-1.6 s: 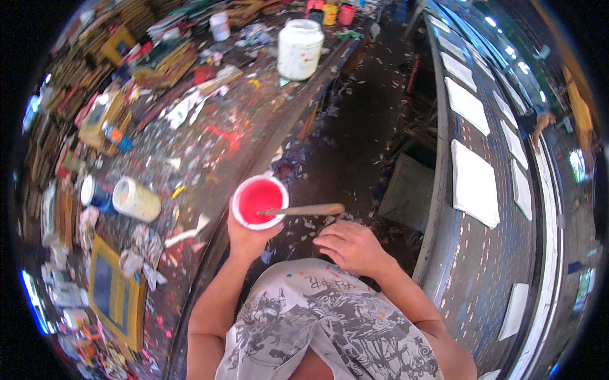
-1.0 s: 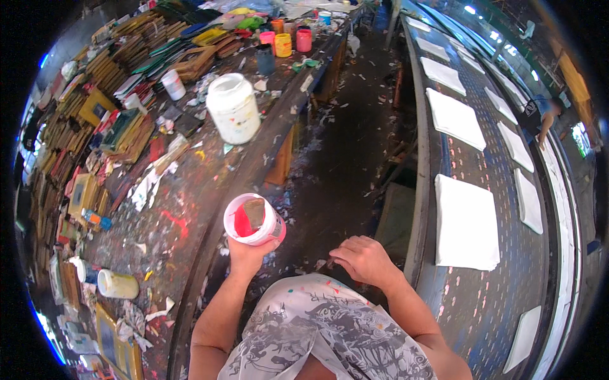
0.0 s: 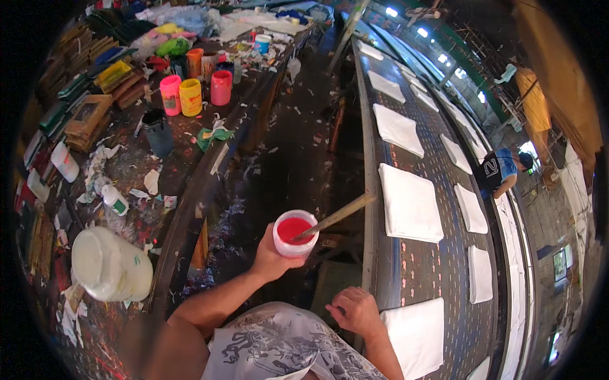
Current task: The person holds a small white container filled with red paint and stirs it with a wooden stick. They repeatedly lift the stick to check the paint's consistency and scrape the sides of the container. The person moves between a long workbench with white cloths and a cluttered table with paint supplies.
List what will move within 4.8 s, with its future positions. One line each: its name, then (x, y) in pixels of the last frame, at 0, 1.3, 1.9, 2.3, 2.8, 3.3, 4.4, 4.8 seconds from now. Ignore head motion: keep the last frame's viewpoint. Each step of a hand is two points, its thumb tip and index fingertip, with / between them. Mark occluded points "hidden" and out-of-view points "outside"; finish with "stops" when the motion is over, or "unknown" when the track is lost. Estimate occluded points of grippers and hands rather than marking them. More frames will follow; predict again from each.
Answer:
small white paint container: (295, 234) (297, 99) (343, 83) (347, 71) (339, 59) (333, 49) (341, 42) (361, 52)
wooden stirring stick: (333, 218) (308, 85) (369, 59) (371, 52) (366, 41) (350, 30) (354, 29) (369, 45)
left hand: (305, 259)/(290, 226) (304, 113)/(298, 98) (343, 90)/(342, 76) (349, 78)/(348, 67) (342, 65)/(341, 60) (338, 53)/(335, 46) (346, 47)/(345, 42) (359, 54)/(363, 50)
right hand: (329, 307)/(338, 307) (348, 140)/(352, 142) (378, 60)/(382, 60) (378, 52)/(369, 51) (366, 39)/(362, 41) (350, 28)/(347, 31) (354, 27)/(352, 29) (367, 45)/(368, 44)

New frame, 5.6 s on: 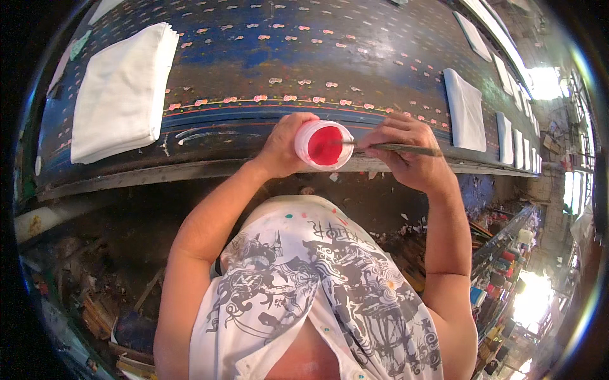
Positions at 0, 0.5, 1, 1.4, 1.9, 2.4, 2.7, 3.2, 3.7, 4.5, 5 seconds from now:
small white paint container: (324, 145) (323, 146) (316, 131) (315, 120) (351, 137) (364, 148) (358, 142) (337, 130) (342, 132) (380, 144) (381, 144)
wooden stirring stick: (388, 147) (374, 161) (365, 173) (397, 158) (423, 184) (432, 191) (423, 184) (387, 156) (398, 157) (428, 185) (438, 172)
left hand: (320, 162)/(317, 119) (320, 158)/(317, 122) (313, 141)/(306, 104) (307, 122)/(307, 84) (347, 139)/(351, 104) (359, 152)/(366, 119) (355, 145)/(358, 114) (342, 155)/(330, 111) (339, 162)/(345, 115) (374, 161)/(387, 120) (377, 158)/(388, 119)
right hand: (361, 157)/(351, 150) (358, 167)/(352, 161) (351, 177)/(344, 170) (376, 164)/(366, 156) (415, 186)/(414, 171) (420, 187)/(428, 181) (412, 183)/(421, 176) (384, 161)/(386, 147) (389, 161)/(396, 154) (424, 186)/(429, 177) (429, 171)/(433, 164)

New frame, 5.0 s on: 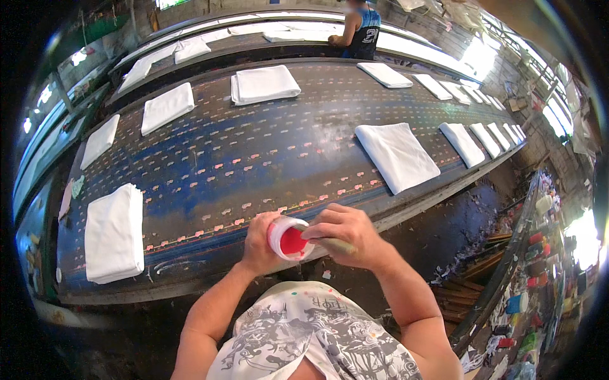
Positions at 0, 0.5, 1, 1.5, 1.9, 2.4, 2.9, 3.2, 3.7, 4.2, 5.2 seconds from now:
small white paint container: (289, 237) (286, 232) (281, 236) (276, 237) (274, 238) (277, 237) (278, 236) (277, 233) (276, 235) (274, 234) (269, 243)
wooden stirring stick: (324, 239) (329, 242) (319, 254) (310, 262) (322, 246) (314, 266) (315, 248) (316, 244) (328, 237) (317, 259) (311, 255)
left hand: (297, 250)/(280, 215) (293, 247)/(272, 207) (287, 248)/(268, 213) (281, 250)/(263, 216) (281, 250)/(261, 213) (281, 246)/(264, 213) (284, 247)/(265, 211) (283, 244)/(263, 209) (282, 244)/(261, 210) (279, 246)/(261, 211) (277, 254)/(256, 217)
right hand: (316, 243)/(308, 237) (317, 253)/(305, 248) (316, 261)/(303, 252) (308, 272)/(294, 261) (308, 253)/(298, 246) (309, 279)/(296, 270) (310, 255)/(299, 245) (312, 248)/(302, 243) (311, 252)/(299, 242) (311, 265)/(298, 257) (300, 268)/(289, 258)

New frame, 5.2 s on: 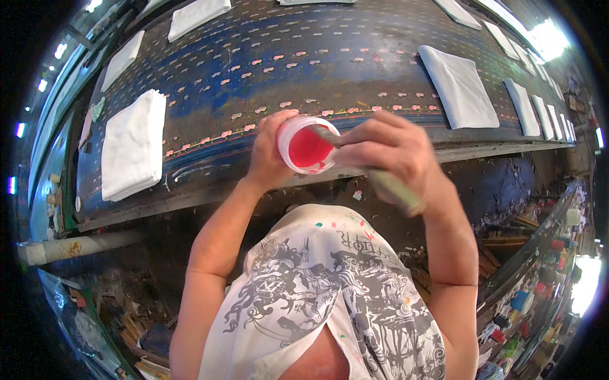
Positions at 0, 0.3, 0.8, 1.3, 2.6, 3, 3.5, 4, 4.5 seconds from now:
small white paint container: (307, 144) (305, 139) (306, 139) (304, 139) (299, 143) (292, 147) (282, 153) (280, 158) (262, 156)
wooden stirring stick: (364, 165) (358, 174) (369, 167) (364, 167) (378, 138) (371, 141) (296, 174) (308, 168) (271, 202)
left hand: (315, 159)/(296, 112) (315, 158)/(293, 107) (317, 154)/(288, 108) (312, 152)/(285, 108) (306, 158)/(279, 119) (300, 159)/(272, 121) (287, 169)/(267, 129) (285, 174)/(267, 132) (273, 173)/(249, 129)
right hand: (347, 180)/(335, 164) (348, 190)/(334, 167) (347, 167)/(348, 155) (349, 167)/(345, 154) (420, 129)/(414, 121) (373, 141)/(371, 128) (293, 175)/(280, 166) (296, 173)/(279, 159) (275, 210)/(260, 196)

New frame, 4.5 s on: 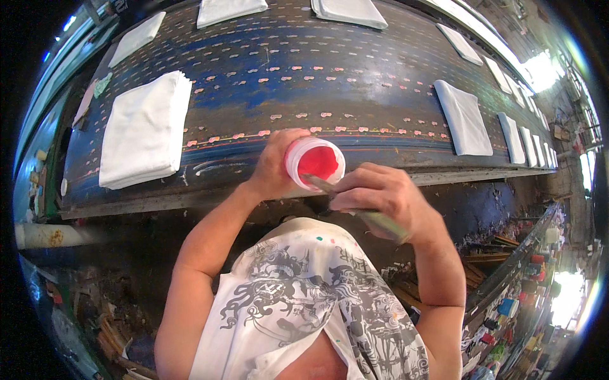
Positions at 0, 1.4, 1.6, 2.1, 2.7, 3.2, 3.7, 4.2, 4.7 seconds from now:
small white paint container: (315, 163) (325, 154) (323, 153) (322, 146) (322, 147) (323, 149) (326, 144) (327, 148) (325, 150)
wooden stirring stick: (354, 206) (387, 170) (382, 184) (368, 173) (378, 161) (392, 166) (374, 172) (383, 152) (378, 174)
left hand: (319, 182)/(310, 135) (325, 172)/(320, 125) (323, 170)/(317, 122) (325, 168)/(323, 121) (322, 166)/(320, 121) (327, 171)/(322, 126) (328, 163)/(322, 118) (327, 165)/(320, 123) (327, 170)/(321, 127)
right hand: (357, 214)/(343, 200) (370, 187)/(362, 174) (365, 187)/(353, 175) (364, 174)/(356, 166) (368, 164)/(368, 157) (371, 166)/(366, 156) (368, 171)/(360, 157) (371, 167)/(364, 158) (364, 182)/(360, 170)

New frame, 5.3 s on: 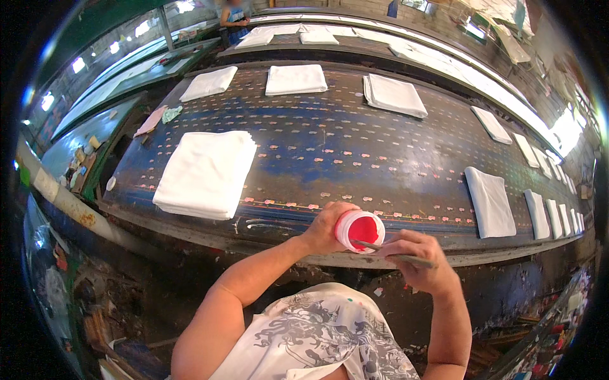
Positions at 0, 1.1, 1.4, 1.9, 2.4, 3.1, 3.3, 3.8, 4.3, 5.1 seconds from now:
small white paint container: (360, 231) (356, 232) (356, 235) (356, 230) (355, 228) (358, 243) (361, 242) (372, 237) (391, 242) (429, 276)
wooden stirring stick: (392, 254) (402, 250) (397, 262) (403, 251) (395, 250) (401, 245) (391, 250) (409, 247) (422, 259) (472, 300)
left hand: (358, 248)/(359, 210) (353, 247)/(357, 208) (352, 248)/(358, 210) (354, 244)/(355, 202) (355, 243)/(354, 203) (355, 260)/(359, 226) (353, 259)/(363, 225) (368, 254)/(374, 218) (387, 257)/(395, 221) (417, 288)/(435, 256)
right hand: (386, 261)/(380, 252) (389, 256)/(385, 247) (386, 270)/(381, 258) (389, 253)/(394, 245) (379, 251)/(384, 243) (384, 251)/(379, 241) (383, 251)/(379, 244) (389, 246)/(388, 239) (408, 253)/(407, 248) (458, 300)/(463, 297)

